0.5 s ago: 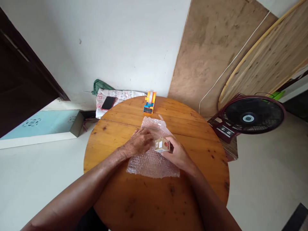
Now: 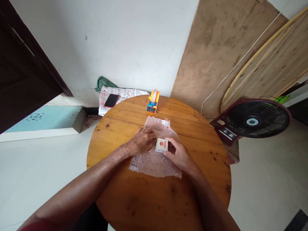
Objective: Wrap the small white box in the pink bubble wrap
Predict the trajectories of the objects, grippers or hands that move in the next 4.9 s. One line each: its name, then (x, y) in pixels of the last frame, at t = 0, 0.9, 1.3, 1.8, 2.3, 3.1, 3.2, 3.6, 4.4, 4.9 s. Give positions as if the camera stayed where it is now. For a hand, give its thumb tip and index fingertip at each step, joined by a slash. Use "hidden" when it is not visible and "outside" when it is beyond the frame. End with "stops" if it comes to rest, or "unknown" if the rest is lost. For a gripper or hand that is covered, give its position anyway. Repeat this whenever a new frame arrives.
small white box with red logo: (162, 146) (161, 146) (161, 146) (163, 147) (164, 147) hidden hidden hidden (165, 156) (165, 156)
pink bubble wrap sheet: (155, 151) (155, 150) (155, 150) (162, 150) (161, 147) (164, 139) (164, 141) (165, 146) stops
left hand: (155, 142)/(158, 141) (154, 143)/(159, 140) (153, 143)/(159, 140) (154, 153)/(160, 148) (151, 168)/(156, 167) (163, 145)/(160, 148) (163, 146)/(160, 150) (164, 151)/(161, 156) (165, 151)/(159, 153) (166, 150)/(159, 152)
right hand: (166, 152)/(163, 139) (164, 153)/(161, 141) (164, 153)/(161, 141) (165, 156)/(163, 139) (165, 155)/(163, 140) (169, 148)/(169, 149) (169, 150)/(170, 152) (170, 155)/(171, 157) (172, 153)/(173, 157) (173, 152)/(174, 156)

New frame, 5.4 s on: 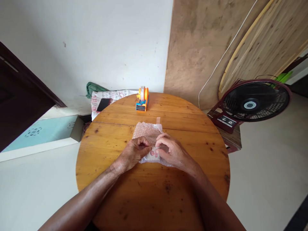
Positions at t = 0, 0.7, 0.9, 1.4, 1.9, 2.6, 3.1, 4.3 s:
left hand: (154, 148)/(149, 150) (149, 147)/(145, 144) (145, 150)/(142, 150) (140, 151)/(132, 146) (145, 154)/(138, 154) (155, 152)/(149, 155) (152, 155)/(154, 156) (153, 158)/(158, 153)
right hand: (159, 150)/(157, 150) (154, 151)/(152, 153) (154, 150)/(153, 153) (154, 151)/(153, 154) (155, 151)/(154, 154) (153, 153)/(154, 153) (160, 154)/(156, 151) (166, 149)/(168, 154)

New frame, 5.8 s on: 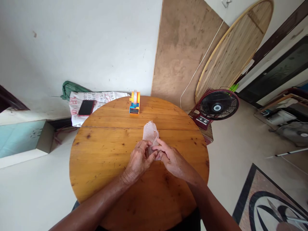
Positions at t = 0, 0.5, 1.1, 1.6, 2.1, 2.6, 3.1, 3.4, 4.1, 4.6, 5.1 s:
pink bubble wrap sheet: (151, 141) (153, 142) (154, 142) (153, 143) (153, 142) (153, 141) (153, 142) (153, 142) (153, 139) (155, 143) (154, 153)
left hand: (154, 152)/(152, 146) (152, 152)/(153, 146) (152, 152)/(156, 141) (152, 151)/(159, 143) (153, 151)/(158, 147) (153, 151)/(158, 146) (153, 151)/(158, 147) (153, 152)/(156, 149) (152, 151)/(157, 148) (152, 152)/(151, 145) (151, 153)/(152, 144)
right hand: (161, 155)/(155, 139) (165, 146)/(159, 144) (156, 139)/(155, 139) (153, 140)/(152, 141) (157, 134)/(158, 128) (152, 131)/(152, 131) (151, 130)/(154, 132) (151, 131)/(154, 133) (152, 129)/(151, 129) (155, 138)/(156, 139) (157, 156)/(155, 156)

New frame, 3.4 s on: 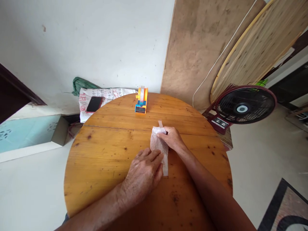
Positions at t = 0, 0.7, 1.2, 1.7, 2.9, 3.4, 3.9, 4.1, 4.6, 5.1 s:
small white box with red logo: hidden hidden hidden hidden hidden (158, 160) (160, 165) (161, 167) (161, 164) (155, 159)
pink bubble wrap sheet: (160, 149) (160, 147) (161, 153) (160, 166) (160, 172) (159, 153) (160, 158) (162, 160) (161, 161) (154, 158)
left hand: (159, 163)/(163, 160) (158, 163)/(164, 158) (157, 163)/(156, 154) (157, 165)/(158, 153) (159, 174)/(168, 157) (163, 152)/(164, 146) (165, 160)/(165, 150) (167, 164)/(166, 154) (165, 157)/(165, 152) (158, 145)/(160, 147)
right hand: (158, 134)/(161, 137) (158, 135)/(157, 134) (162, 148)/(163, 148) (164, 173)/(161, 172) (166, 183)/(160, 167) (161, 161)/(160, 144) (167, 153)/(164, 146) (169, 148)/(166, 144) (167, 153)/(163, 154) (158, 168)/(153, 157)

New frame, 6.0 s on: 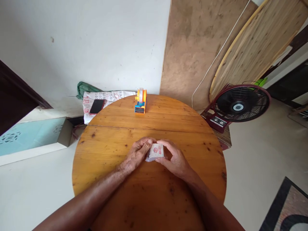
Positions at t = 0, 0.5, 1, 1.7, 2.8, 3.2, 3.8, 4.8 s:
left hand: (155, 141)/(158, 143) (157, 146)/(157, 141) (155, 142)/(153, 137) (157, 145)/(153, 136) (157, 147)/(154, 136) (153, 144)/(151, 135) (139, 136)/(139, 130) (155, 148)/(155, 139)
right hand: (158, 157)/(157, 142) (161, 157)/(157, 143) (177, 148)/(174, 141) (161, 159)/(159, 139) (162, 151)/(159, 153) (168, 146)/(164, 148) (172, 139)/(168, 136) (172, 140)/(168, 136)

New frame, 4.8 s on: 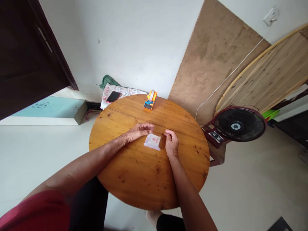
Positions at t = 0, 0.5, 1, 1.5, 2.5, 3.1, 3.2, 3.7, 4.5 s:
small white box with red logo: (154, 141) (154, 141) (154, 142) (153, 141) (155, 147) (152, 147) (151, 148) (147, 148) (152, 143)
pink bubble wrap sheet: (153, 142) (153, 142) (154, 143) (152, 142) (157, 142) (156, 149) (155, 149) (150, 140) (156, 135)
left hand: (154, 133)/(155, 129) (155, 140)/(157, 133) (154, 139)/(157, 134) (153, 138)/(157, 134) (156, 147)/(159, 129) (156, 138)/(160, 138) (157, 138)/(157, 143) (157, 136)/(157, 133) (151, 128)/(153, 124)
right hand: (168, 135)/(165, 132) (167, 134)/(166, 131) (161, 136)/(161, 133) (160, 138)/(160, 133) (172, 130)/(168, 132) (175, 128)/(173, 131) (175, 127)/(173, 131) (157, 138)/(160, 139) (164, 131)/(164, 132)

